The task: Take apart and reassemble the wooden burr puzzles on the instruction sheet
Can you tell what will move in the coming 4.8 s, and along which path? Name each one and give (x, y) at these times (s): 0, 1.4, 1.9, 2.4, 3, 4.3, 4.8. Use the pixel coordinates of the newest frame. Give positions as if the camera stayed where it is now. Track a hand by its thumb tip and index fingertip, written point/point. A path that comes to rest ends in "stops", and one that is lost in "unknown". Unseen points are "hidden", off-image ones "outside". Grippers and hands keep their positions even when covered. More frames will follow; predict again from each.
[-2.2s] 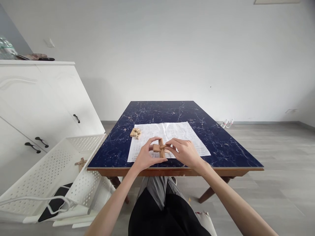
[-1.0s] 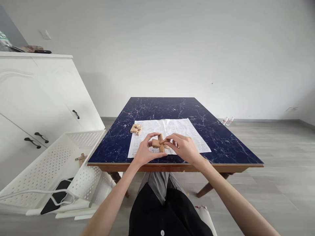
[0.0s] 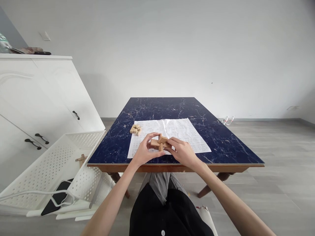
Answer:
flat notched wooden slat marked 1: (156, 144) (157, 144) (160, 147) (173, 139) (171, 143) stops
flat slotted wooden slat marked 2: (164, 141) (165, 143) (167, 146) (158, 148) (157, 149) (160, 155) (176, 138)
left hand: (165, 152)/(160, 135) (166, 153)/(160, 135) (169, 158)/(164, 137) (164, 156)/(157, 136) (164, 157)/(158, 137) (165, 146)/(165, 148) (161, 137)/(156, 134)
right hand: (166, 146)/(166, 146) (166, 148)/(166, 150) (169, 151)/(165, 148) (175, 145)/(174, 139) (172, 149)/(170, 139) (169, 155)/(164, 154) (184, 139)/(182, 138)

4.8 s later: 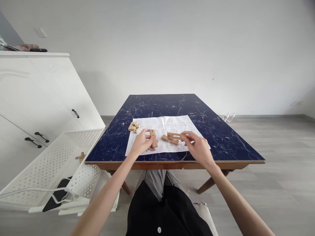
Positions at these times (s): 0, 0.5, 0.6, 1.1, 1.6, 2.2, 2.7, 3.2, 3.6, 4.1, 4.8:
flat notched wooden slat marked 1: (169, 140) (169, 140) (169, 140) (173, 143) (154, 142) (141, 140) (131, 138) (131, 137) (131, 138) (131, 138) (132, 134)
flat slotted wooden slat marked 2: (174, 136) (174, 136) (173, 137) (176, 141) (156, 140) (144, 137) (134, 134) (134, 135) (134, 134) stops
flat notched wooden slat marked 3: (154, 139) (160, 143) (159, 144) (170, 145) (152, 145) (139, 143) (129, 141) (128, 141) (128, 141) (128, 141) (130, 136)
left hand: (158, 134)/(154, 132) (159, 138)/(155, 131) (159, 137)/(154, 131) (181, 148)/(178, 136) (158, 142)/(157, 137) (140, 135)/(135, 129) (138, 143)/(125, 129) (135, 144)/(124, 131) (136, 145)/(124, 131) (135, 145)/(124, 131) (138, 133)/(129, 124)
right hand: (182, 137)/(181, 136) (180, 137)/(179, 138) (179, 138)/(177, 139) (180, 138)/(177, 139) (180, 139)/(177, 141) stops

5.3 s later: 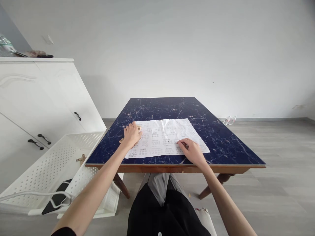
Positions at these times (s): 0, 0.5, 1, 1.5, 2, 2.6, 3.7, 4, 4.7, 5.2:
pale notched wooden block: hidden hidden hidden (161, 142) (159, 140) (155, 129) (161, 119) stops
pale notched wooden block marked 3: (142, 127) (147, 127) (167, 138) (168, 140) (170, 140) (172, 124) (168, 118) (168, 118) (168, 118) (166, 121)
left hand: (141, 132)/(135, 124) (147, 129)/(145, 122) (166, 141)/(166, 131) (165, 152)/(163, 134) (162, 148)/(162, 134) (153, 129)/(156, 129) (161, 117)/(164, 120) (164, 119)/(166, 121) (166, 121)/(168, 122) (164, 123)/(166, 121)
right hand: (179, 142)/(177, 145) (179, 142)/(178, 145) (179, 142)/(178, 145) (176, 144)/(175, 140) (168, 148)/(169, 138) (173, 121)/(176, 132) (172, 116)/(170, 121) (172, 116)/(169, 121) (172, 116)/(169, 120) (168, 121)/(167, 122)

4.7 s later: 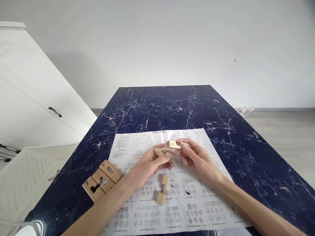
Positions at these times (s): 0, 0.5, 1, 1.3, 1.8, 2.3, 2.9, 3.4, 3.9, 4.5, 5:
pale notched wooden block: (164, 155) (165, 157) (167, 154) (171, 150) (171, 152) (171, 156) (174, 160) (155, 141) (154, 140) (167, 154) (170, 160)
pale notched wooden block marked 3: (174, 145) (171, 151) (171, 153) (172, 150) (173, 148) (173, 151) (173, 152) (153, 137) (152, 136) (167, 147) (169, 153)
pale notched wooden block: (163, 189) (163, 189) (163, 189) (163, 189) (163, 189) (163, 189) (163, 189) (163, 189) (177, 147) (176, 153) (175, 158)
left hand: (172, 154)/(174, 148) (166, 157)/(171, 151) (179, 160)/(184, 157) (177, 156)/(184, 153) (181, 160)/(185, 155) (180, 163)/(184, 160) (180, 173)/(173, 140) (166, 147)/(156, 132) (165, 146)/(153, 129) (174, 161)/(169, 141) (178, 167)/(174, 146)
right hand: (182, 143)/(176, 145) (175, 153)/(172, 150) (174, 155)/(175, 152) (176, 153)/(177, 150) (176, 151)/(179, 150) (177, 152)/(171, 150) (177, 150)/(176, 148) (165, 206)/(158, 177) (181, 149)/(177, 145) (176, 157)/(176, 152) (175, 162)/(172, 158)

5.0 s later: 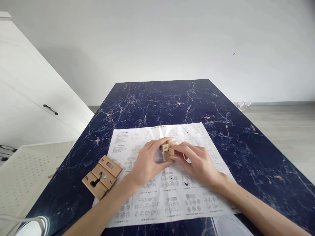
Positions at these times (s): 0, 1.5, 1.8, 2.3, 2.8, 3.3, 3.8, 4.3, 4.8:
flat notched wooden slat marked 1: (103, 176) (100, 186) (101, 184) (105, 182) (167, 161) (163, 154) (162, 159) stops
flat slotted wooden slat marked 2: (110, 166) (108, 174) (109, 172) (113, 171) (174, 155) (172, 152) (177, 144) (179, 140) (175, 142)
flat notched wooden slat marked 3: (94, 185) (96, 197) (97, 195) (101, 191) (162, 163) (155, 155) (149, 152) (149, 149) (160, 149)
pale notched wooden block: (168, 153) (200, 126) (208, 128) stops
pale notched wooden block marked 3: (167, 147) (200, 122) (209, 125) stops
pale notched wooden block: (173, 151) (204, 126) (213, 129) stops
left hand: (176, 160)/(172, 140) (122, 182)/(104, 158) (119, 181)/(100, 159) (119, 179)/(107, 159) (181, 168)/(176, 141) (165, 170)/(160, 142) (153, 153)/(148, 145) (152, 149)/(146, 155) (161, 153)/(160, 164)
right hand: (173, 155)/(170, 152) (202, 124)/(198, 133) (209, 131)/(206, 132) (178, 146)/(181, 150) (179, 145)/(180, 150) (173, 153)/(175, 148) (178, 147)/(182, 151) (179, 144)/(180, 147) (177, 150)/(171, 144)

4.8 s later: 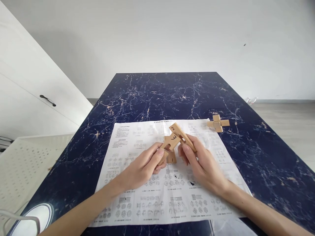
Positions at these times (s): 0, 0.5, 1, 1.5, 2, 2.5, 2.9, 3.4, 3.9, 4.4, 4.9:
flat notched wooden slat marked 1: (171, 156) (171, 156) (171, 156) (171, 156) (171, 156) (171, 156) (170, 156) (185, 141) (188, 166) (185, 171) (180, 173)
flat slotted wooden slat marked 2: (183, 138) (175, 143) (175, 144) (169, 151) (163, 143) (157, 135) (158, 136) (160, 139) (164, 147) (162, 144) (162, 150)
flat notched wooden slat marked 3: (168, 146) (167, 148) (173, 146) (174, 146) (166, 138) (159, 130) (160, 130) (161, 133) (161, 150) (158, 153) (157, 159)
left hand: (167, 149)/(166, 162) (168, 151)/(167, 163) (168, 151)/(166, 164) (169, 152)/(170, 161) (162, 145)/(165, 156) (158, 138)/(159, 150) (158, 139)/(160, 152) (162, 143)/(166, 151) (163, 144)/(162, 162) (162, 148)/(151, 162) (163, 153)/(147, 165)
right hand: (184, 147)/(176, 140) (180, 157)/(172, 133) (180, 156)/(170, 135) (174, 164)/(167, 142) (180, 159)/(175, 141) (171, 163)/(167, 152) (168, 168)/(165, 145) (185, 156)/(183, 128) (176, 183)/(181, 149) (178, 177)/(173, 147) (172, 179)/(164, 152)

